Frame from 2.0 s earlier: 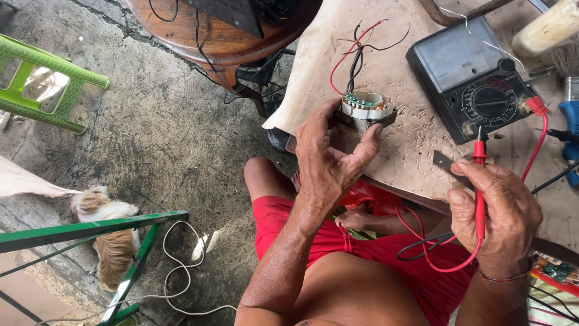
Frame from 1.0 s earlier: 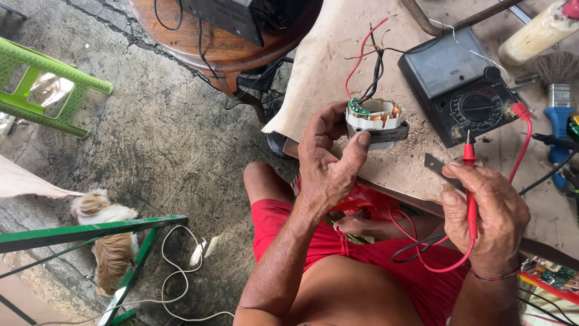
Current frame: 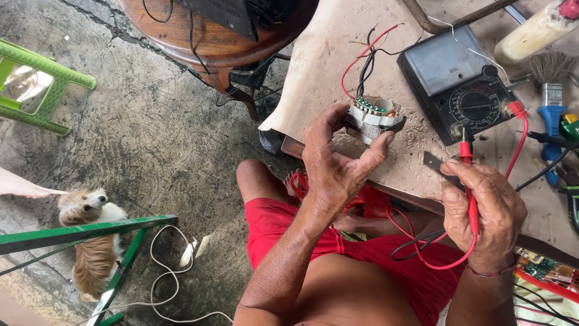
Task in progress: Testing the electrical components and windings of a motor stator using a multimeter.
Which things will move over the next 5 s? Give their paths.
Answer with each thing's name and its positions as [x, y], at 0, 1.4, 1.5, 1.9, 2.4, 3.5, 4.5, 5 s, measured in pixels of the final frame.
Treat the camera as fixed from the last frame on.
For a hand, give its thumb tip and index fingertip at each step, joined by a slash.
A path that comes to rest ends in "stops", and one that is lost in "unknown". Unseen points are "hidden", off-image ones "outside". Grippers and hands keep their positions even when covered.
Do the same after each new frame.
motor stator with copper windings and wires: [375, 120] [376, 122] [374, 127] [372, 135] stops
red multimeter test probe: [470, 186] [468, 186] [469, 186] [471, 188] [468, 190] [439, 196] [426, 188] [425, 189]
left hand: [388, 138]/[348, 107] [393, 150]/[354, 121] [391, 154]/[352, 130] [389, 157]/[350, 146] [355, 158]/[346, 150] [352, 147]/[349, 146] [356, 161]/[356, 148] [358, 162]/[360, 147]
right hand: [451, 184]/[451, 164] [451, 184]/[451, 164] [452, 184]/[451, 163] [453, 189]/[452, 165] [455, 192]/[452, 165] [421, 191]/[436, 181] [409, 185]/[420, 171] [408, 185]/[417, 171]

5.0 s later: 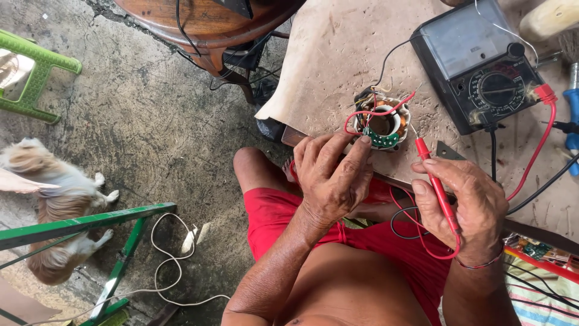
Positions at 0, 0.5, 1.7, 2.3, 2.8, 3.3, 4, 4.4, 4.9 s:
motor stator with copper windings and wires: [382, 123] [382, 123] [368, 128] [365, 128] [366, 130] stops
red multimeter test probe: [437, 183] [439, 182] [409, 171] [402, 170] [403, 174] [404, 174] stops
left hand: [365, 154]/[367, 139] [367, 152]/[357, 141] [361, 164]/[350, 154] [359, 171]/[351, 159] stops
right hand: [418, 179]/[429, 163] [419, 185]/[430, 163] [388, 173]/[393, 153] [382, 167]/[387, 153] [385, 170]/[387, 157] [385, 170]/[388, 156] stops

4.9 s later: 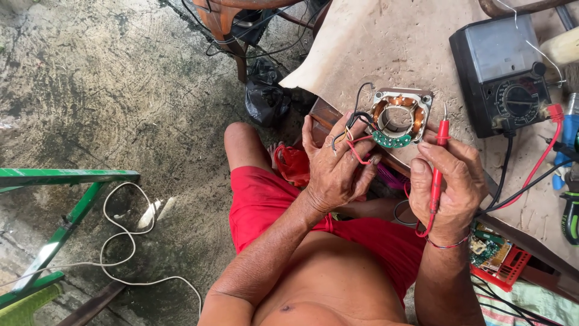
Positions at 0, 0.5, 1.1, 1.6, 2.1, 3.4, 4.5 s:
red multimeter test probe: [438, 165] [442, 163] [439, 197] [434, 195] [429, 191] [419, 193] [411, 191]
right hand: [418, 160]/[425, 146] [424, 161]/[433, 143] [418, 183]/[423, 162] [417, 170]/[416, 162] [411, 165]/[409, 161] [403, 166]/[400, 161] [395, 166]/[395, 162]

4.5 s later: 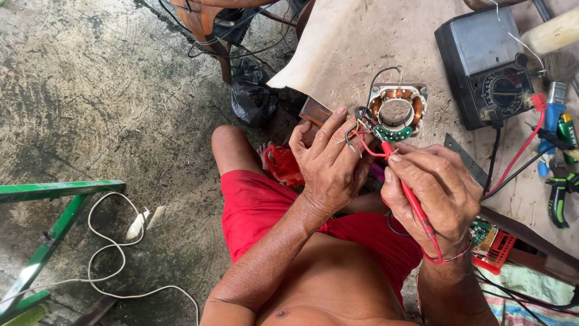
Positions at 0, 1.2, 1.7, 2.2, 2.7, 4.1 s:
motor stator with copper windings and wires: [397, 111] [396, 112] [393, 114] [402, 125] stops
red multimeter test probe: [407, 188] [404, 186] [439, 133] [455, 137] [453, 139] [453, 143]
right hand: [390, 164]/[390, 160] [391, 165]/[391, 158] [397, 147]/[429, 97] [387, 151]/[436, 120] [386, 151]/[435, 122] [387, 154]/[435, 125]

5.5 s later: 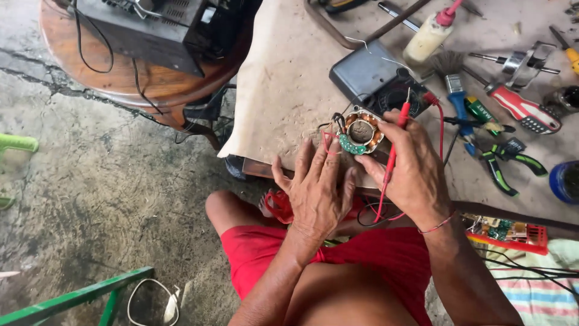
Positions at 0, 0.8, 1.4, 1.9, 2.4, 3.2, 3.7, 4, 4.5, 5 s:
red multimeter test probe: [396, 145] [455, 169] [455, 167] [439, 163] [431, 163] hidden hidden hidden [473, 104] [434, 130]
left hand: [353, 169]/[338, 141] [344, 182]/[326, 160] [249, 226]/[218, 215] [249, 197]/[232, 187] [244, 191]/[231, 186] [243, 190]/[231, 185] [241, 191]/[230, 188] stops
right hand: [360, 156]/[379, 123] [426, 165]/[445, 153] [450, 163]/[458, 155] [430, 155]/[435, 149] [424, 157]/[430, 150] unknown

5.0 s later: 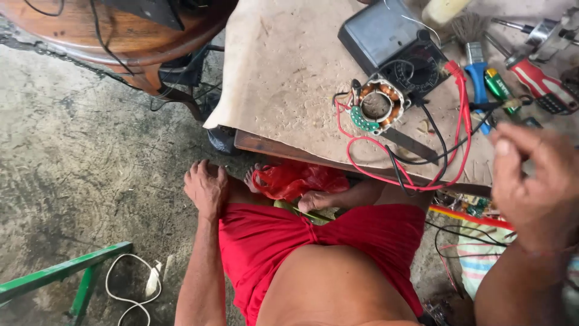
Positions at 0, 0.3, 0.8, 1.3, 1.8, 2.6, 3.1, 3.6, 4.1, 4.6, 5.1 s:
left hand: [221, 168]/[208, 160] [280, 216]/[280, 194] [446, 324]/outside [438, 302]/[440, 311] [361, 188]/[332, 205] [338, 141]/[337, 121] [334, 136]/[333, 102] [339, 138]/[333, 106] [340, 141]/[337, 110] [339, 141]/[336, 116] [340, 142]/[337, 117]
right hand: [509, 136]/[500, 126] [518, 167]/[516, 154] [500, 153]/[498, 142] [497, 146]/[494, 136] [493, 146]/[490, 135] [383, 140]/[403, 92] [381, 135]/[397, 92] stops

